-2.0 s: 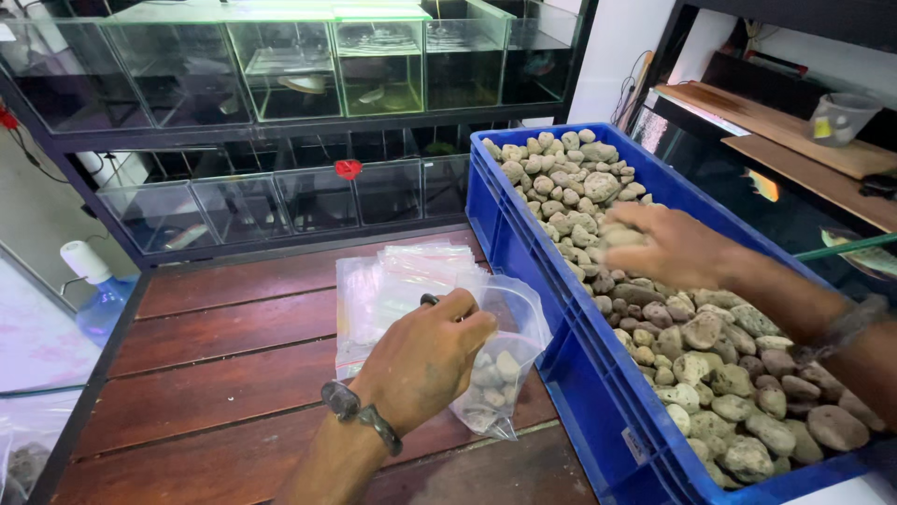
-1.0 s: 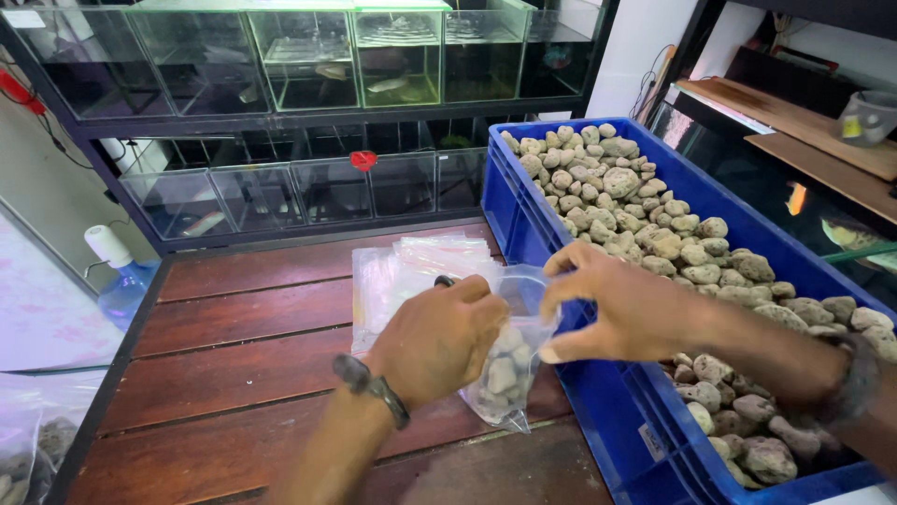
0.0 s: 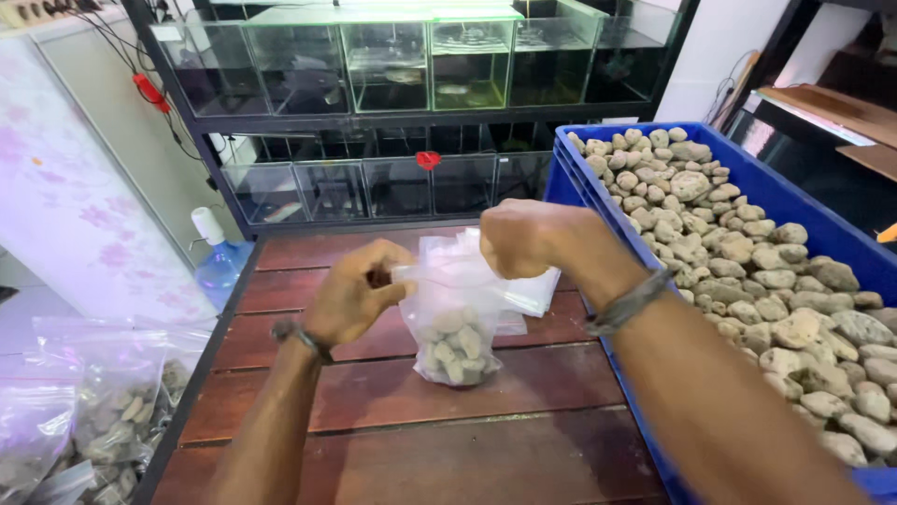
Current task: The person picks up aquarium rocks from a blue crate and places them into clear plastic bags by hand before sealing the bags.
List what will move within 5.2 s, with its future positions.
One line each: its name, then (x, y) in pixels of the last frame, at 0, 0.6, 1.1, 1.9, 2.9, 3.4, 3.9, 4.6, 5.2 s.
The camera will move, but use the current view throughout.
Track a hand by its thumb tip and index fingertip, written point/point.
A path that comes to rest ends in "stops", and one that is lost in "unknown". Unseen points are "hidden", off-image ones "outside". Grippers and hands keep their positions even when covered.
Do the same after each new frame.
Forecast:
clear zip bag with rocks: (451, 323) (453, 321) (448, 327) (453, 329) (453, 332) (454, 339) (446, 343) stops
left hand: (405, 290)/(411, 273) (465, 359)/(450, 316) (453, 360)/(440, 335) (454, 359)/(445, 325) (448, 346)/(439, 312) (424, 313)/(431, 303) (442, 307)/(442, 297) (426, 300)/(425, 296) (436, 295)/(434, 288)
right hand: (510, 268)/(518, 267) (467, 369)/(472, 296) (468, 369)/(461, 326) (484, 326)/(469, 324) (511, 297)/(501, 307) (511, 298)/(509, 295) (466, 312)/(463, 309) (481, 304)/(475, 301) (474, 295)/(472, 298)

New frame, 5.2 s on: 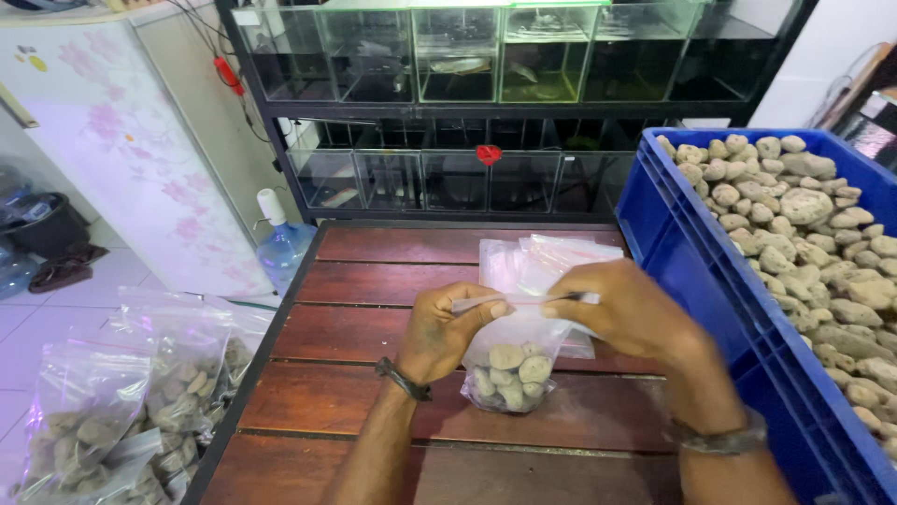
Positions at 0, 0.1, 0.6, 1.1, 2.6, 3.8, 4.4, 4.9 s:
clear zip bag with rocks: (510, 355) (508, 350) (506, 350) (365, 315) outside outside hidden hidden
left hand: (507, 304)/(504, 295) (495, 302)/(494, 293) (491, 302)/(490, 291) (317, 379)/(300, 354) outside outside (535, 347)/(534, 332) (578, 322)/(556, 298)
right hand: (551, 309)/(547, 311) (574, 304)/(570, 302) (520, 330)/(507, 312) (386, 292)/(376, 291) (125, 461)/(142, 433) (381, 369)/(383, 343) (601, 308)/(631, 295) (608, 316)/(621, 292)

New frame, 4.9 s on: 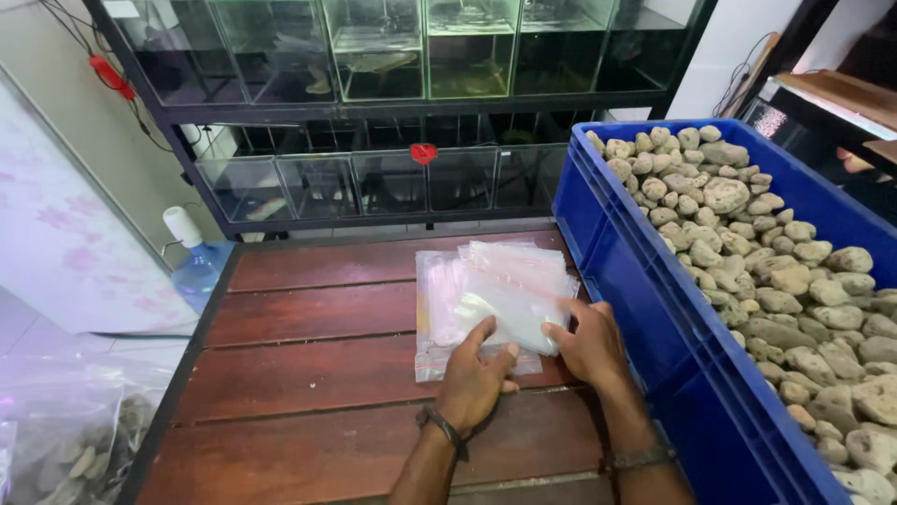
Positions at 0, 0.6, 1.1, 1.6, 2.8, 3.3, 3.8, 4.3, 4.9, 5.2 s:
clear zip bag with red seal: (512, 297) (509, 311) (497, 359) (393, 331) (417, 365) (411, 365) (408, 362) (455, 328) (484, 327) (493, 333)
left hand: (515, 344)/(492, 317) (501, 341)/(483, 324) (480, 337)/(491, 339) (393, 317)/(397, 345) (479, 344)/(485, 354) (482, 354)/(482, 360) (497, 351)/(474, 365) (501, 332)/(493, 347) (475, 344)/(466, 362) (466, 338)/(454, 349)
right hand: (547, 327)/(558, 300) (525, 347)/(542, 342) (522, 340)/(513, 368) (529, 344)/(520, 323) (484, 369)/(483, 346) (496, 348)/(488, 347) (491, 354)/(481, 353) (508, 339)/(503, 340) (559, 323)/(553, 323) (537, 333)/(539, 322)

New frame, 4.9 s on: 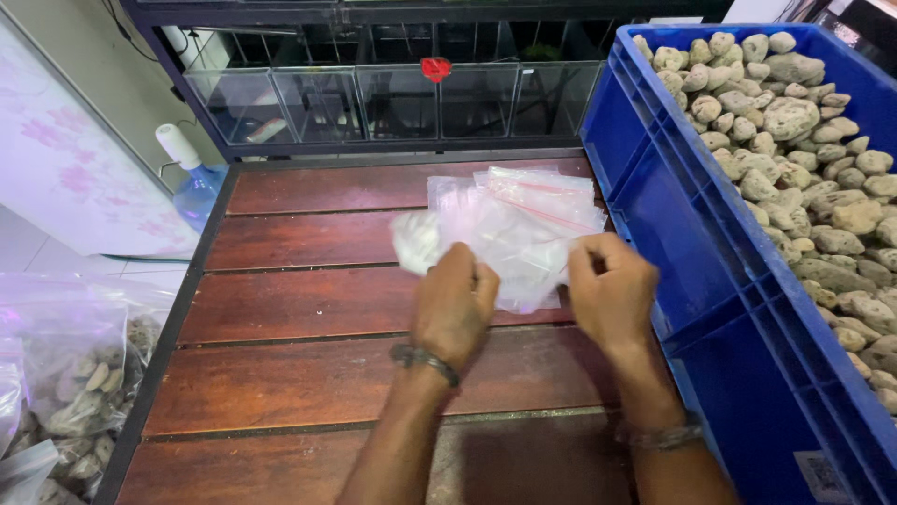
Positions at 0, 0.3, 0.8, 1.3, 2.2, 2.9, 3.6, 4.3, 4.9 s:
clear zip bag with red seal: (498, 252) (508, 259) (493, 205) (662, 248) (742, 292) (724, 294) stops
handful of beige rocks: hidden hidden hidden hidden hidden (863, 221) (831, 233) (886, 187) (770, 171)
left hand: (488, 269)/(477, 288) (479, 262)/(466, 274) (454, 175)/(454, 189) (644, 263)/(598, 250) (705, 296)/(658, 277) (709, 295)/(672, 279) (703, 297)/(677, 280) (706, 299)/(681, 284) (718, 266)/(679, 258)
right hand: (582, 251)/(575, 250) (557, 259)/(561, 249) (511, 148)/(509, 144) (725, 201)/(673, 198) (824, 205)/(846, 185) (839, 211)/(883, 236) (799, 242)/(828, 241) (853, 182)/(862, 212) (766, 116)/(733, 168)

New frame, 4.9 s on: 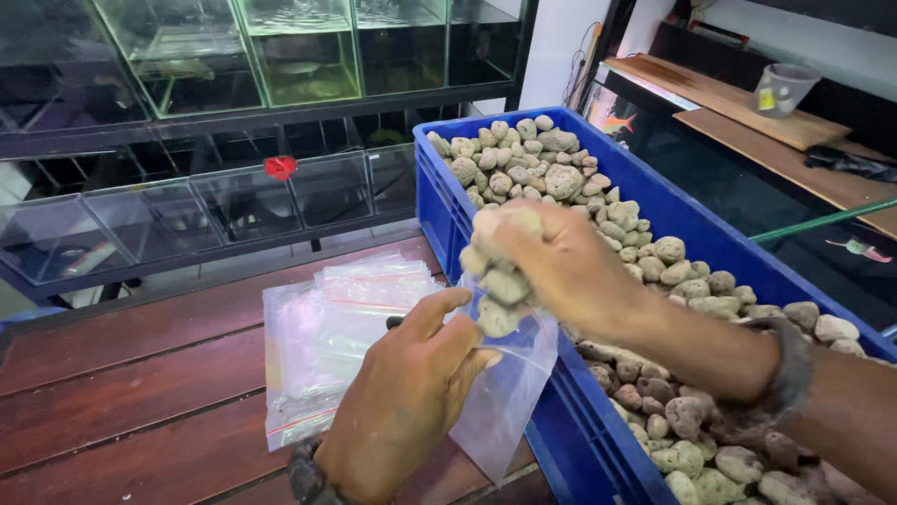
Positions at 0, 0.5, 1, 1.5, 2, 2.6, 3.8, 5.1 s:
clear zip bag with red seal: (505, 382) (480, 404) (438, 379) (384, 380) (396, 372) (442, 362) (471, 337) (507, 361)
handful of beige rocks: (500, 264) (490, 291) (422, 427) (346, 460) (353, 467) (412, 432) hidden hidden
left hand: (492, 351)/(460, 351) (480, 353)/(462, 345) (416, 360)/(393, 361) (360, 381)/(339, 378) (373, 378)/(348, 380) (432, 349)/(416, 348) (423, 359)/(431, 318) (480, 381)/(458, 381)
right hand: (481, 221)/(476, 265) (460, 280)/(467, 302) (491, 247)/(486, 272) (444, 281)/(448, 293) (431, 299)/(427, 299) (511, 337)/(473, 360) (419, 175)/(412, 121) (506, 258)/(492, 229)

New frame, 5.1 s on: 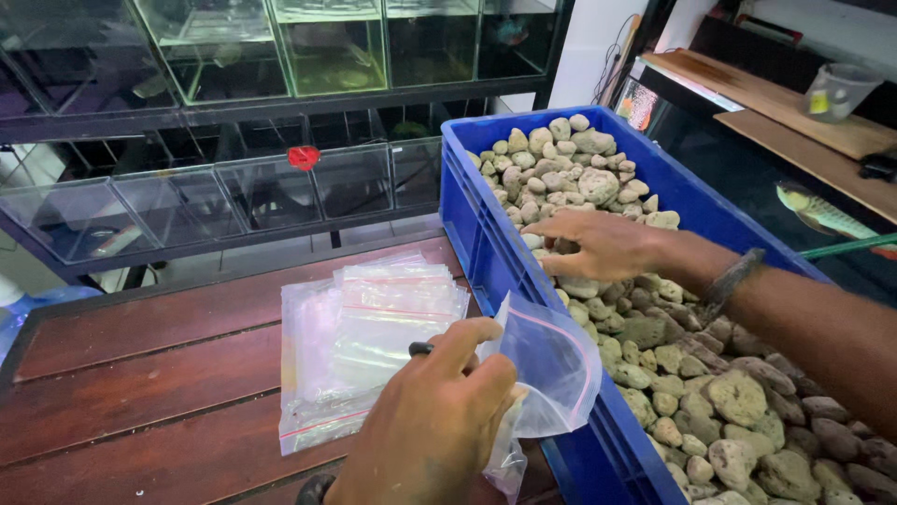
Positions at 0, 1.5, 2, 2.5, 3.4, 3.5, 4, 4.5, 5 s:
clear zip bag with red seal: (540, 379) (536, 402) (533, 384) (525, 394) (530, 382) (532, 381) (533, 381) (534, 398) (525, 402)
handful of grey and beige rocks: (558, 250) (523, 306) (555, 280) (527, 328) hidden hidden hidden hidden hidden
handful of beige rocks: hidden hidden hidden hidden (585, 308) (589, 323) (589, 299) (542, 314) (515, 399)
left hand: (509, 397)/(486, 396) (499, 389)/(490, 392) (496, 387)/(491, 389) (488, 388)/(500, 378) (494, 387)/(484, 404) (490, 387)/(483, 400) (493, 386)/(487, 397) (493, 389)/(497, 389) (482, 391)/(499, 384)
right hand: (538, 264)/(523, 231) (502, 296)/(491, 292) (512, 291)/(514, 293) (525, 355)/(496, 339) (560, 354)/(562, 300) (577, 350)/(541, 299) (588, 326)/(585, 311) (530, 361)/(505, 343) (535, 364)/(502, 352)

